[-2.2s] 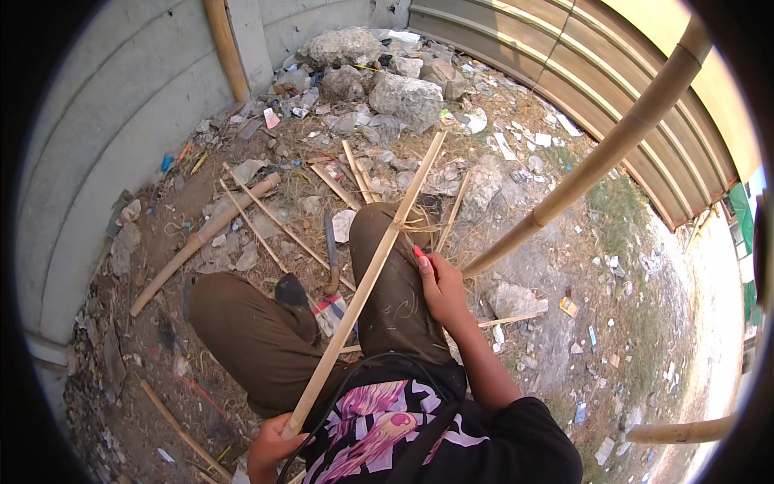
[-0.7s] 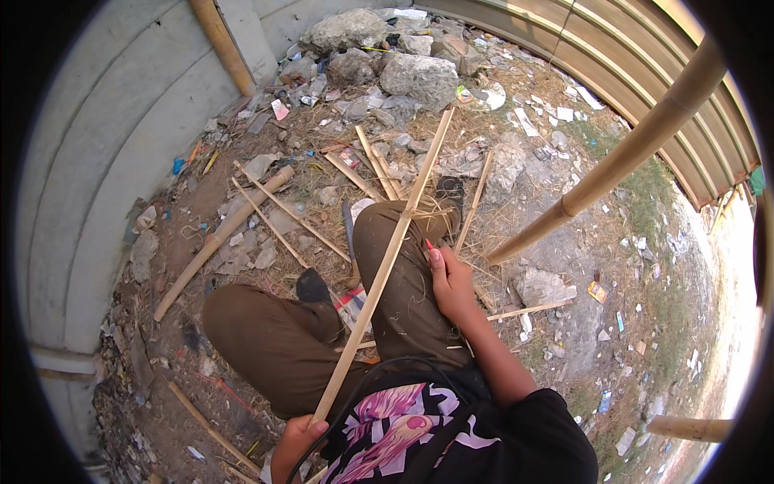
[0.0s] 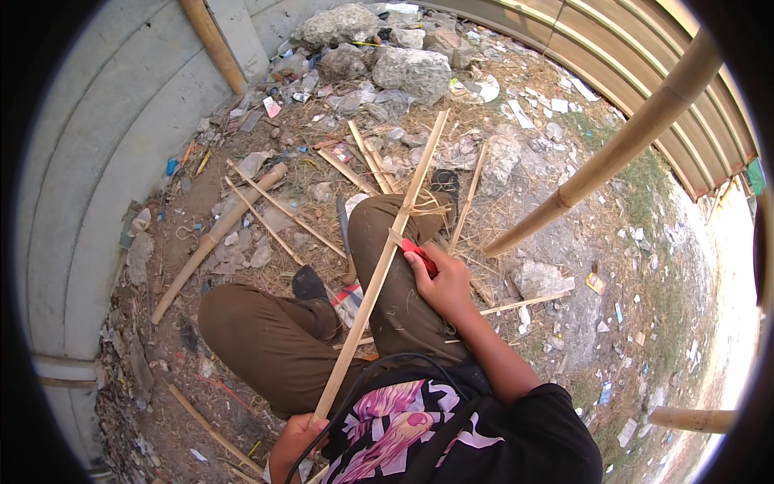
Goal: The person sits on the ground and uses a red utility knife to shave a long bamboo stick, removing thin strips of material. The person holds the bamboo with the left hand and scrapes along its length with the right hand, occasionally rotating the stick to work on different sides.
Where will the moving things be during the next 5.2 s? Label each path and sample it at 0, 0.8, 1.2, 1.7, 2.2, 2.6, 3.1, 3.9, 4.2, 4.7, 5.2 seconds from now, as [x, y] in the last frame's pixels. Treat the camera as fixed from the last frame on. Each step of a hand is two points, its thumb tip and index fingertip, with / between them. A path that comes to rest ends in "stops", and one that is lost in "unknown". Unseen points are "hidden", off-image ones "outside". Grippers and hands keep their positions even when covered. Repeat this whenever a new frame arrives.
long split bamboo strip: [382, 266] [379, 267] [379, 262] [386, 256] [488, 55] outside [432, 34] [398, 13] [428, 23] [361, 53] outside
red utility knife: [416, 253] [412, 254] [424, 241] [439, 257] [436, 277] [443, 299] [438, 306] [432, 178] [467, 26] [411, 22] [431, 134]
left hand: [321, 420]/[324, 435] [322, 418]/[323, 435] [322, 413]/[322, 430] [343, 429]/[333, 431] [409, 351]/[390, 328] [426, 341]/[413, 297] [430, 355]/[417, 323] [406, 368]/[388, 355] [411, 403]/[406, 396] [380, 364]/[373, 348] [339, 233]/[339, 220]
right hand: [411, 255]/[422, 257] [404, 258]/[419, 262] [415, 242]/[423, 249] [413, 257]/[429, 269] [396, 276]/[393, 285] [408, 280]/[435, 282] [399, 290]/[427, 288] [415, 117]/[425, 157] outside/[438, 36] [382, 18]/[397, 50] [406, 134]/[420, 155]

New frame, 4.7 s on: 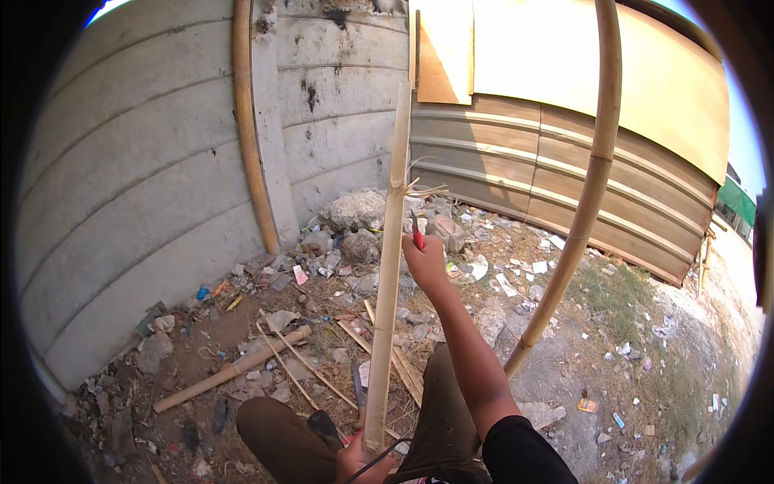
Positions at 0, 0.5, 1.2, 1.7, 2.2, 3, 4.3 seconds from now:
long split bamboo strip: [391, 260] [409, 217] [398, 202] [400, 208] [443, 202] [406, 215] [463, 224]
red utility knife: [418, 238] [430, 312] [402, 334] [394, 362] [439, 330] [412, 352] [466, 324]
left hand: [391, 455]/[386, 444] [372, 365]/[370, 360] [393, 342]/[390, 322] [389, 375]/[380, 360] [408, 399]/[398, 382] [396, 400]/[380, 384] [435, 423]/[419, 406]
right hand: [402, 236]/[410, 256] [414, 312]/[423, 326] [393, 315]/[402, 328] [388, 336]/[393, 355] [422, 311]/[420, 328] [415, 319]/[420, 338] [461, 300]/[462, 320]

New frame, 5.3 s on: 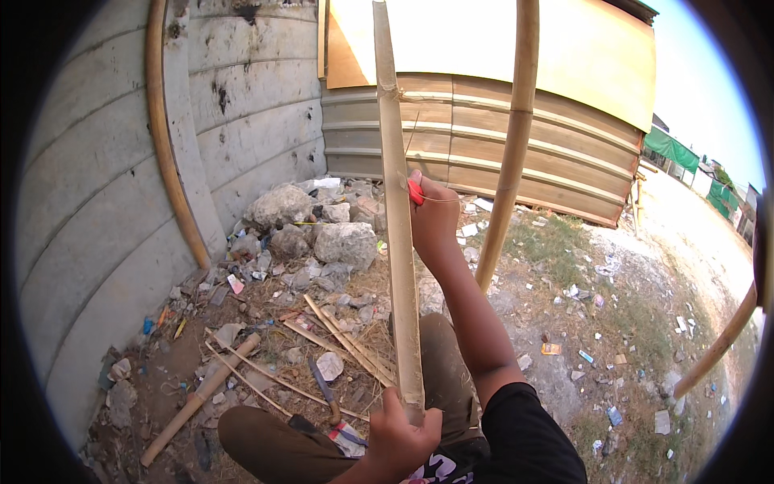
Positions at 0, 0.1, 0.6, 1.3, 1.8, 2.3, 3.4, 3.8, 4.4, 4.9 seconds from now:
long split bamboo strip: [397, 200] [395, 200] [411, 215] [414, 217] [420, 208] [436, 212] [440, 214] [446, 216] [385, 214] [416, 217]
red utility knife: [415, 191] [411, 180] [420, 139] [431, 255] [438, 188] [453, 209] [461, 185] [469, 151] [416, 388] [436, 355]
left hand: [423, 410]/[399, 389] [423, 411]/[399, 388] [439, 416]/[423, 399] [432, 415]/[415, 393] [433, 415]/[422, 390] [436, 423]/[423, 396] [438, 424]/[424, 398] [438, 426]/[426, 398] [418, 412]/[399, 391] [431, 423]/[407, 404]
right hand: [405, 177]/[406, 197] [403, 164]/[409, 186] [406, 137]/[412, 155] [412, 241]/[410, 253] [419, 194]/[437, 202] [441, 196]/[441, 217] [456, 171]/[464, 185] [458, 150]/[464, 166] [404, 354]/[421, 370] [410, 330]/[422, 338]

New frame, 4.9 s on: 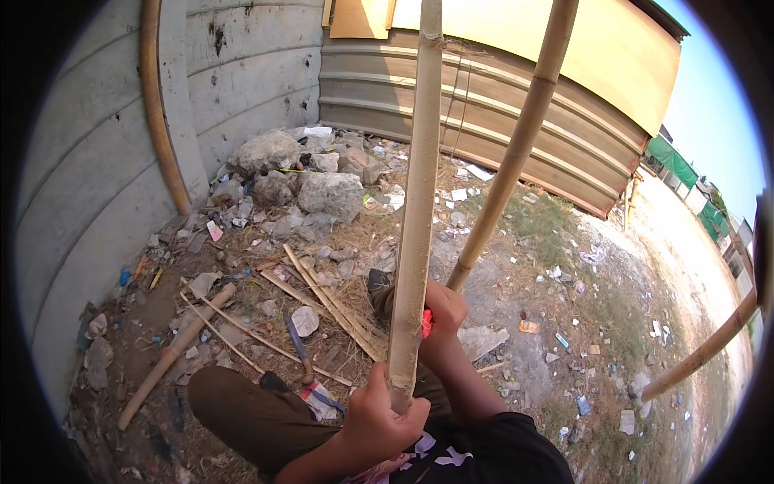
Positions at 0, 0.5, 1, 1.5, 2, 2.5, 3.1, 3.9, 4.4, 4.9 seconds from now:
long split bamboo strip: [422, 169] [450, 166] [460, 172] [422, 180] [427, 248] [419, 209] [379, 191] [404, 197] [431, 201] [408, 191]
red utility knife: [427, 323] [466, 182] [483, 96] [440, 320] [405, 318] [395, 340] [378, 324] [427, 156] [467, 126] [398, 345]
left hand: [416, 397]/[392, 375] [432, 407]/[412, 381] [437, 409]/[419, 385] [406, 353]/[391, 346] [399, 343]/[390, 352] [387, 349]/[375, 339] [368, 355]/[353, 341] [385, 364]/[373, 350] [397, 367]/[385, 356] [390, 362]/[378, 351]
right hand: [402, 293]/[414, 303] [439, 165]/[451, 183] [459, 96]/[466, 114] [420, 296]/[427, 313] [406, 323]/[417, 322] [391, 326]/[400, 333] [381, 300]/[389, 311] [428, 165]/[433, 169] [458, 137]/[466, 147] [393, 319]/[404, 333]

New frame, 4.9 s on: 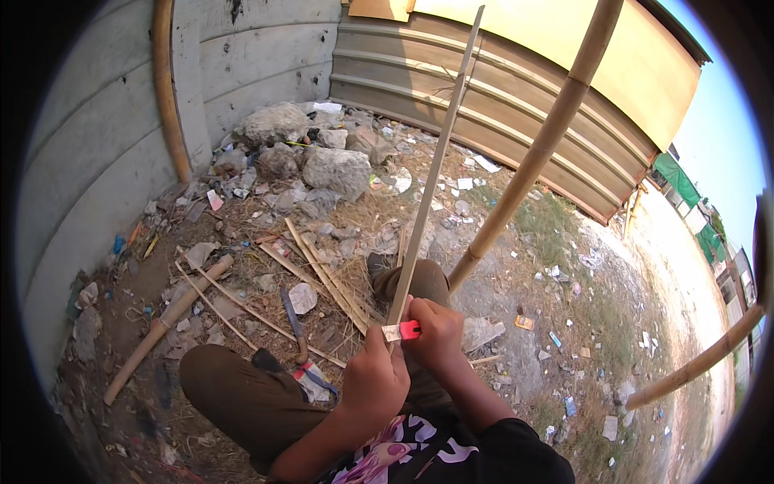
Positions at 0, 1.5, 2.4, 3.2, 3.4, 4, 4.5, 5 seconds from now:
long split bamboo strip: [434, 172] [396, 154] [390, 149] [392, 149] [411, 167] [427, 163] [466, 131] [356, 176]
red utility knife: [409, 330] [417, 92] [411, 303] [406, 296] [427, 204] [448, 94] [443, 134] [382, 318]
left hand: [400, 347]/[388, 335] [399, 347]/[392, 343] [398, 332]/[390, 325] [404, 353]/[389, 335] [421, 362]/[407, 347] [427, 361]/[409, 345] [430, 368]/[410, 352] [383, 344]/[366, 325]
right hand: [406, 302]/[416, 317] [423, 103]/[428, 102] [401, 291]/[408, 293] [397, 275]/[408, 284] [416, 201]/[424, 209] [442, 106]/[448, 114] [427, 144]/[432, 154] [366, 300]/[383, 310]

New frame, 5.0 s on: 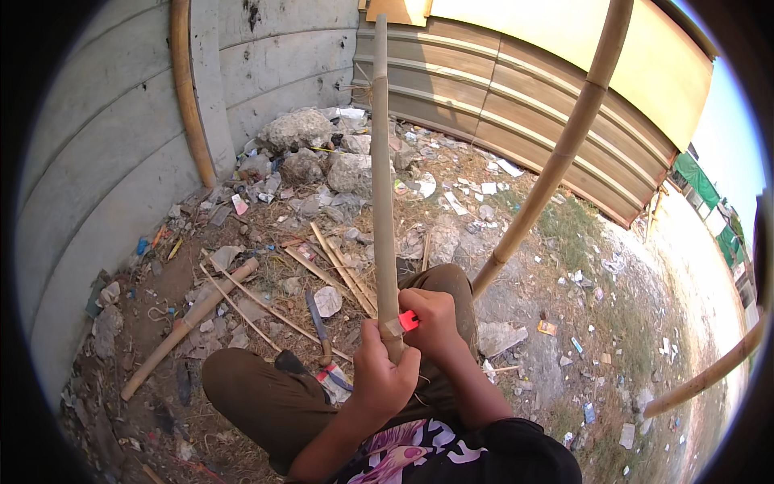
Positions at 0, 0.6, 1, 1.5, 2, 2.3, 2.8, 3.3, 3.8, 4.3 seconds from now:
long split bamboo strip: [382, 181] [372, 164] [327, 160] [480, 167] [411, 163] [414, 155] [361, 174] [400, 185] [403, 195] [408, 193]
red utility knife: [408, 321] [400, 330] [380, 272] [473, 103] [501, 210] [565, 163] [634, 237] [412, 330] [414, 332] [430, 216]
left hand: [408, 347]/[392, 328] [396, 349]/[374, 331] [389, 350]/[370, 334] [430, 370]/[414, 352] [410, 351]/[390, 332] [405, 342]/[391, 325] [393, 321]/[382, 313] [408, 344]/[396, 328] [410, 355]/[397, 341] [419, 367]/[412, 357]
right hand: [392, 303]/[409, 313] [390, 316]/[399, 319] [384, 255]/[392, 258] [459, 116]/[462, 129] [475, 210]/[454, 226] [577, 131]/[573, 134] [616, 233]/[622, 214] [405, 323]/[422, 328] [412, 303]/[420, 322] [437, 199]/[436, 219]

